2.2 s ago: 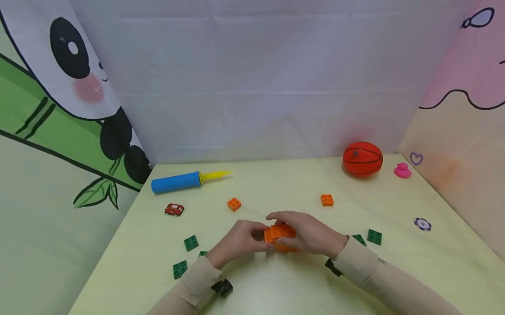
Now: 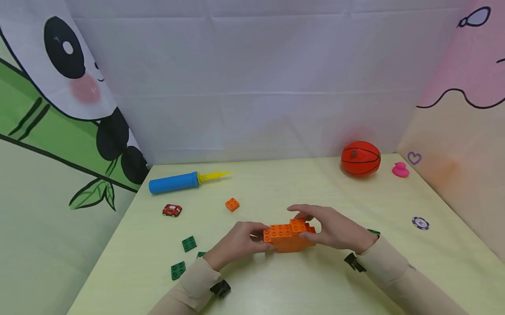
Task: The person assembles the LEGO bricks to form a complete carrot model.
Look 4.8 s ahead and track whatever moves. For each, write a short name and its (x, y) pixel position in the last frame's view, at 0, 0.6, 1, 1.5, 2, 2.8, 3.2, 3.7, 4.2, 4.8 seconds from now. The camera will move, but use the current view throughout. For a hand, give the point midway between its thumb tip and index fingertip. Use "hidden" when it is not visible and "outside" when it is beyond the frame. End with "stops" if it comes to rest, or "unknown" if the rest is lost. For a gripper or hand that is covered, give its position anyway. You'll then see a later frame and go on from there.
small orange square brick: (232, 204) (232, 204) (232, 204) (235, 204) (246, 209) (283, 226) stops
left hand: (267, 238) (266, 237) (265, 236) (234, 203) (244, 208) (281, 227) (280, 227) (279, 227) (213, 233) (189, 239)

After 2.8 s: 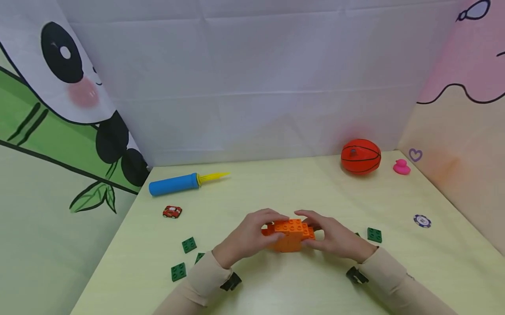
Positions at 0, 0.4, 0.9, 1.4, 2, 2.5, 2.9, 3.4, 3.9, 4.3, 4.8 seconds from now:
green square LEGO plate: (189, 245) (189, 245) (189, 245) (189, 244) (189, 244) (187, 244) (189, 243) (229, 225) (273, 225) stops
left hand: (280, 227) (279, 227) (278, 227) (212, 234) (189, 240) (182, 242) (188, 242) (229, 222) (270, 224) (270, 223) (216, 244)

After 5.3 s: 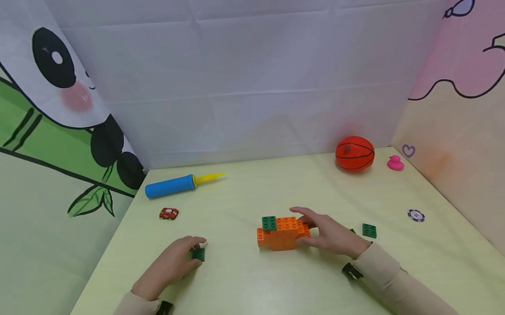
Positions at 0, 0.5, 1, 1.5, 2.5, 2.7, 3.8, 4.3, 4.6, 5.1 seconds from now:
green square LEGO plate: (198, 254) (235, 230) (283, 221) stops
green square LEGO plate: (369, 230) (369, 230) (369, 230) (369, 230) (369, 230) (369, 230) (294, 220) stops
left hand: (199, 252) (235, 223) (280, 217) (279, 218) (264, 220) (264, 220) (268, 222) stops
right hand: (286, 224) (285, 224) (287, 223) (286, 224) (310, 216) (336, 221) (286, 209) (284, 212) (307, 217) (334, 230)

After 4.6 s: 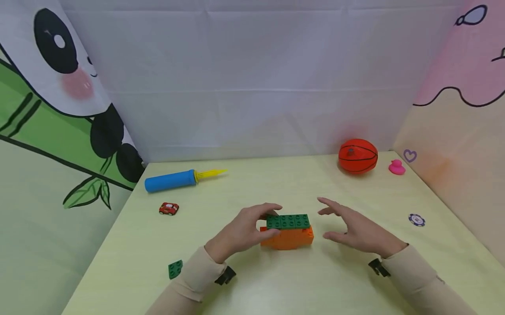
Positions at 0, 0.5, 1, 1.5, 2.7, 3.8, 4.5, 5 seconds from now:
green square LEGO plate: hidden (353, 239) (335, 220) (308, 218) (312, 221) (309, 220) (309, 214) (310, 213)
left hand: (274, 220) (274, 220) (274, 220) (274, 220) (275, 222) (275, 222) (274, 217) (205, 249)
right hand: (312, 217) (337, 232) (320, 214) (294, 211) (296, 220) (294, 222) (291, 216) (289, 217)

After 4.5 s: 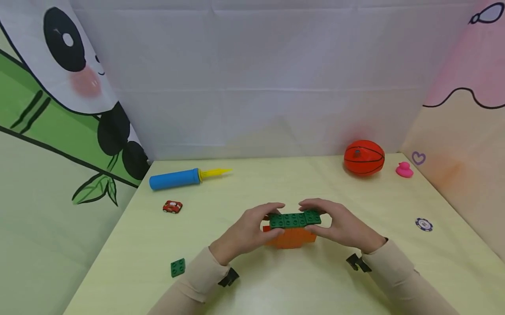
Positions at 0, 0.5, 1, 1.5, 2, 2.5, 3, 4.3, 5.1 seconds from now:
green square LEGO plate: (277, 221) (277, 221) (280, 216) (280, 216) (279, 216) (279, 217) (279, 217) (277, 216) (278, 202)
green square LEGO plate: (291, 220) (292, 220) (294, 215) (294, 216) (293, 216) (293, 217) (293, 217) (291, 216) (291, 203)
green square LEGO plate: (303, 220) (303, 219) (306, 215) (306, 215) (305, 216) (305, 216) (305, 216) (303, 217) (304, 204)
green square LEGO plate: (312, 216) (314, 216) (316, 213) (316, 213) (315, 214) (315, 214) (314, 214) (313, 215) (310, 200)
green square LEGO plate: (178, 268) (181, 265) (183, 263) (253, 217) (273, 212) (273, 212) (273, 211) (270, 212) (273, 197)
left hand: (277, 218) (207, 248) (182, 260) (249, 215) (271, 213) (272, 212) (272, 209) (264, 212) (264, 220)

